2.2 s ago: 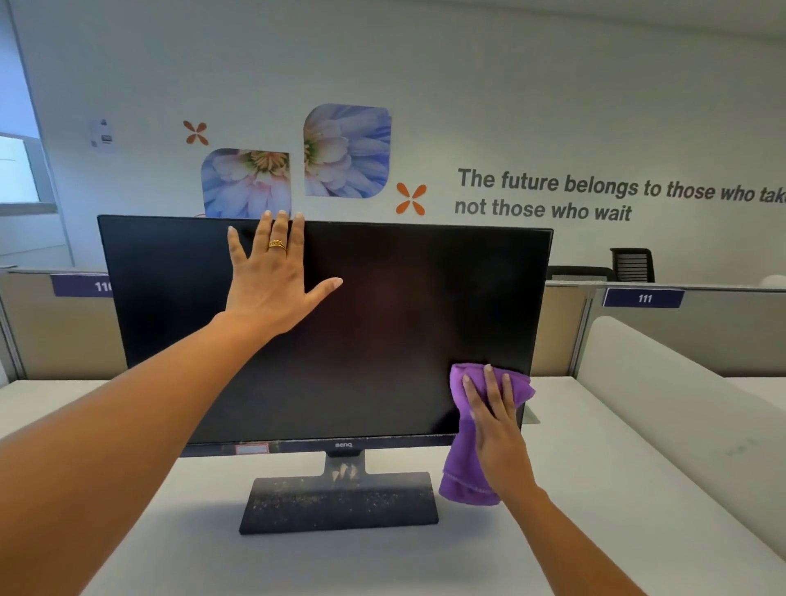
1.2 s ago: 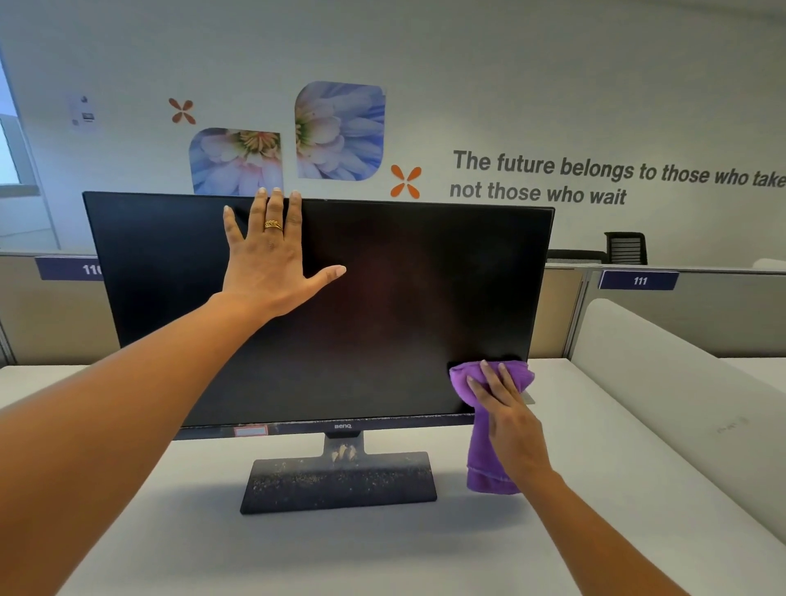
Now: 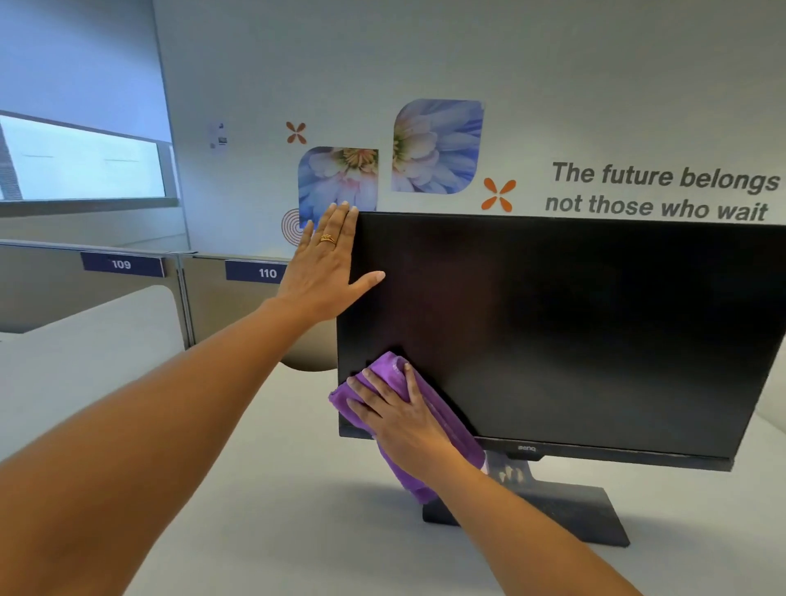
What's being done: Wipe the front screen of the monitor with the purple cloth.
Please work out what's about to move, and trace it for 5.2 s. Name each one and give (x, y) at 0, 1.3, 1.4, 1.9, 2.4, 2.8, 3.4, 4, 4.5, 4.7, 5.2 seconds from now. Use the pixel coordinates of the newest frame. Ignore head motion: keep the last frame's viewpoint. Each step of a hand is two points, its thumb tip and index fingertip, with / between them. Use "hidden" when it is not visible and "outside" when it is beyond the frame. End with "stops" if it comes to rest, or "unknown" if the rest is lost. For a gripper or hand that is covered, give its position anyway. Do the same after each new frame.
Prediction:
purple cloth: (405, 424) (395, 482) (391, 486) (439, 501) (556, 528) (491, 513) (642, 541) (766, 570) (740, 570) outside (781, 585)
left hand: (378, 267)/(348, 201) (384, 266)/(347, 201) (384, 267)/(347, 202) (383, 267)/(346, 203) (387, 267)/(350, 202) (419, 263)/(386, 202) (547, 274)/(520, 205) (589, 273)/(557, 206) (618, 275)/(591, 208) stops
right hand: (387, 435)/(356, 395) (375, 451)/(351, 414) (371, 446)/(349, 409) (414, 451)/(396, 417) (513, 467)/(504, 427) (461, 460)/(447, 419) (591, 477)/(577, 433) (714, 493)/(708, 444) (694, 528)/(689, 465) (740, 501)/(735, 447) (744, 517)/(743, 464)

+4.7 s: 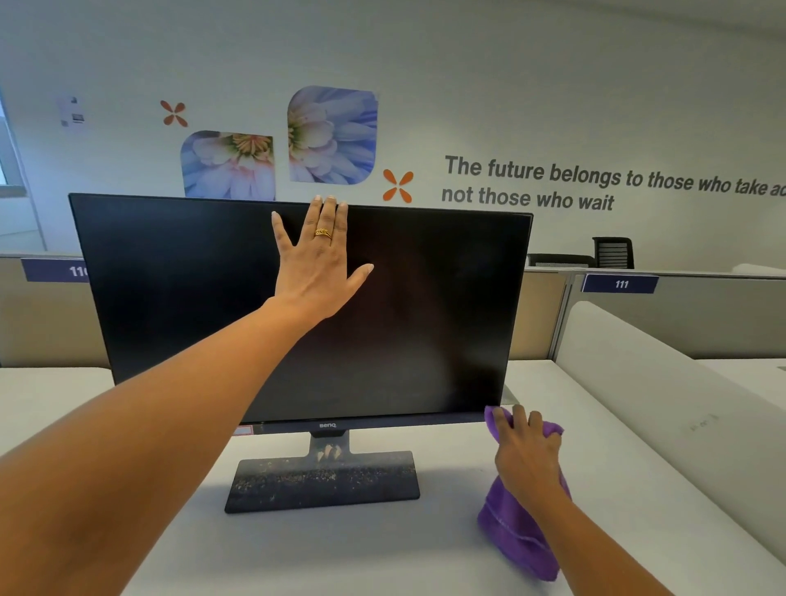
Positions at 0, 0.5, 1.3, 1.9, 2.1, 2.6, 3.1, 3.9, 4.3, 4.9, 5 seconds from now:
purple cloth: (522, 496) (518, 504) (498, 508) (384, 453) (377, 485) (273, 507) (166, 499) (300, 494) (423, 489) (514, 495) (511, 496)
left hand: (370, 255)/(338, 194) (373, 257)/(338, 195) (375, 260)/(339, 195) (373, 266)/(338, 196) (365, 263)/(337, 194) (236, 243)/(200, 181) (209, 251)/(171, 184) (216, 250)/(172, 184) (273, 244)/(229, 185) (368, 250)/(331, 191) (377, 252)/(340, 193)
right hand: (495, 442)/(496, 398) (500, 455)/(505, 411) (489, 434)/(499, 404) (424, 433)/(428, 425) (422, 428)/(429, 423) (296, 445)/(309, 417) (142, 465)/(128, 439) (281, 464)/(270, 436) (398, 459)/(385, 428) (495, 452)/(498, 414) (500, 440)/(512, 416)

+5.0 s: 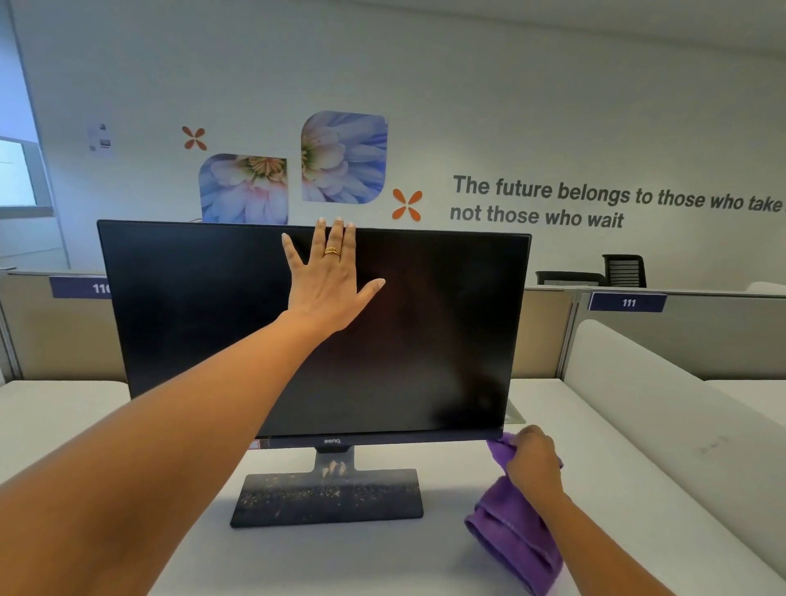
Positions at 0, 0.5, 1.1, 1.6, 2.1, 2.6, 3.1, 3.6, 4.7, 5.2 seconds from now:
purple cloth: (516, 516) (498, 477) (516, 326) (501, 466) (440, 508) (281, 448) (94, 354) (116, 304) (135, 479) (67, 341)
left hand: (381, 272)/(347, 217) (387, 273)/(350, 217) (389, 276)/(349, 218) (390, 276)/(351, 218) (382, 275)/(348, 217) (275, 361)/(256, 343) (27, 292)/(16, 303) (72, 242)/(60, 236) (131, 424)/(152, 416) (66, 296)/(64, 276)
right hand: (504, 459)/(516, 435) (502, 435)/(501, 435) (527, 276)/(521, 267) (507, 409)/(507, 400) (457, 459)/(464, 445) (280, 394)/(283, 364) (145, 312)/(146, 275) (172, 257)/(196, 201) (174, 273)/(198, 216) (210, 330)/(229, 278)

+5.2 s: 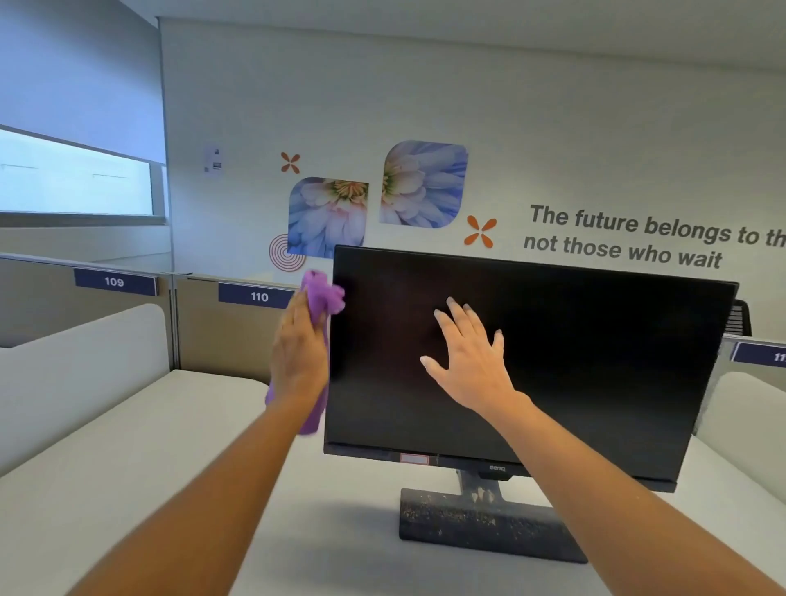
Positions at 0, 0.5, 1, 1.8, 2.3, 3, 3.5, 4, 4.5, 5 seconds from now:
purple cloth: (311, 348) (418, 291) (570, 303) (642, 511) outside outside (563, 594) (556, 562) (515, 538) (516, 531)
left hand: (318, 310)/(308, 292) (473, 270)/(469, 241) (627, 308)/(642, 273) (688, 463)/(654, 434) (582, 565)/(556, 536) (414, 574)/(383, 536) (411, 569)/(377, 538) stops
right hand: (421, 350)/(435, 304) (502, 395)/(504, 355) (615, 453)/(612, 421) (659, 490)/(633, 472) (645, 590)/(629, 579) (591, 542)/(595, 520) (525, 561)/(521, 521) (521, 530)/(518, 507) (496, 512)/(487, 487) (491, 498)/(481, 474)

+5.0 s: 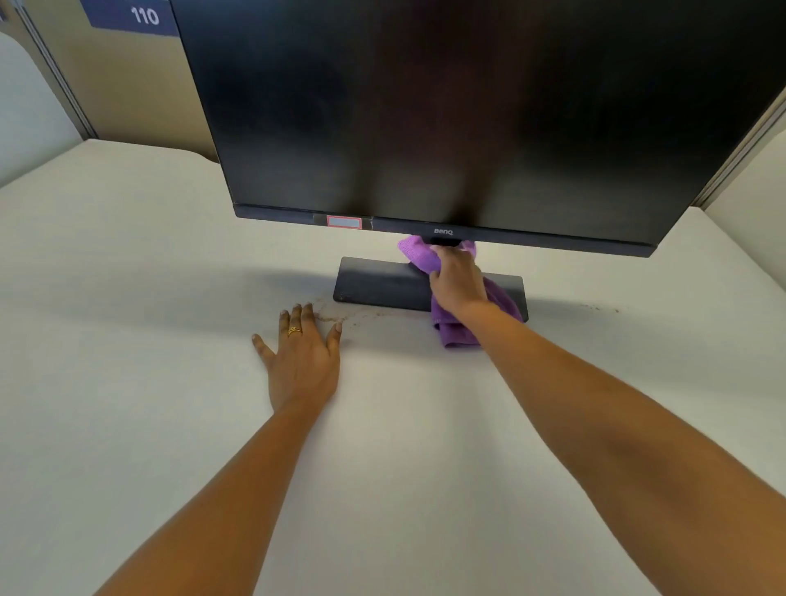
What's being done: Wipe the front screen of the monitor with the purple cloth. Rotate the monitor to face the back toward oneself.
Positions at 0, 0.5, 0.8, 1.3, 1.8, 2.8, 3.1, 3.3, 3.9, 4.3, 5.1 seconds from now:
purple cloth: (461, 295) (409, 293) (394, 295) (433, 327) (521, 366) (629, 421) stops
black BenQ monitor: (467, 92) (467, 92) (467, 92) (467, 92) (467, 92) (467, 92) (467, 92) (467, 92) (523, 74) (548, 87) (524, 161)
left hand: (332, 323)/(305, 299) (335, 320)/(301, 300) (337, 319)/(296, 298) (342, 320)/(302, 297) (360, 330)/(330, 298) (414, 364)/(384, 329) (412, 364)/(384, 331) (411, 362)/(386, 332) (415, 361)/(389, 333) (441, 391)/(416, 342) (443, 489)/(443, 394)
right hand: (438, 265)/(432, 243) (379, 286)/(362, 257) (378, 271)/(366, 244) (420, 305)/(398, 290) (506, 338)/(475, 327) (645, 261)/(669, 235) (630, 250)/(652, 229) (634, 267)/(649, 233) (675, 318)/(675, 277) (696, 378)/(684, 326) (573, 514)/(530, 440)

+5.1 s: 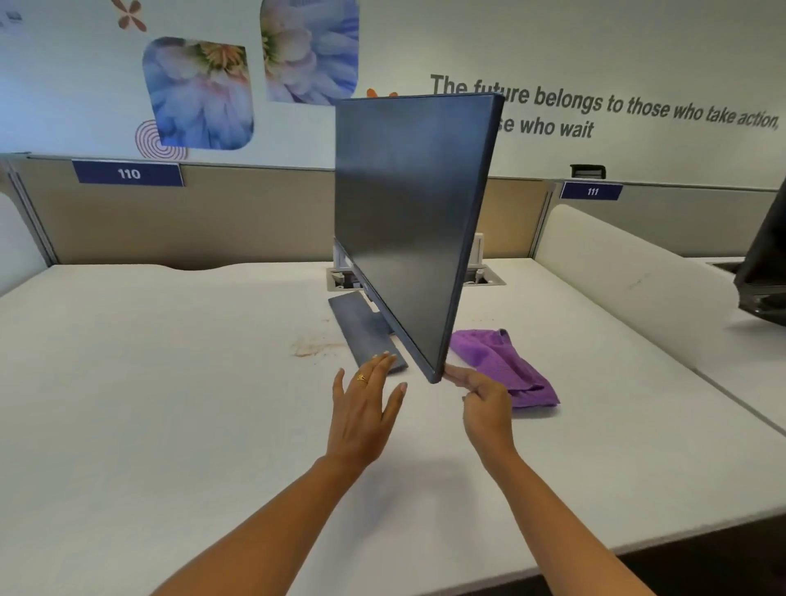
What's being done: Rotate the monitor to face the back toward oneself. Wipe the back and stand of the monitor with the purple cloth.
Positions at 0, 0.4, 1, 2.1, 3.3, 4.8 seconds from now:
purple cloth: (506, 366) (506, 366) (506, 366) (506, 366) (506, 366) (429, 318)
black BenQ monitor: (400, 221) (378, 240) (346, 209) (333, 200) (345, 203) (336, 198)
left hand: (402, 383)/(393, 348) (348, 397)/(339, 359) (289, 354)/(244, 331) (264, 308)/(192, 306) (237, 265)/(188, 263) (358, 341)/(328, 304)
right hand: (474, 396)/(444, 366) (385, 407)/(367, 373) (270, 393)/(292, 352) (379, 325)/(384, 299) (349, 331)/(361, 326) (412, 318)/(412, 296)

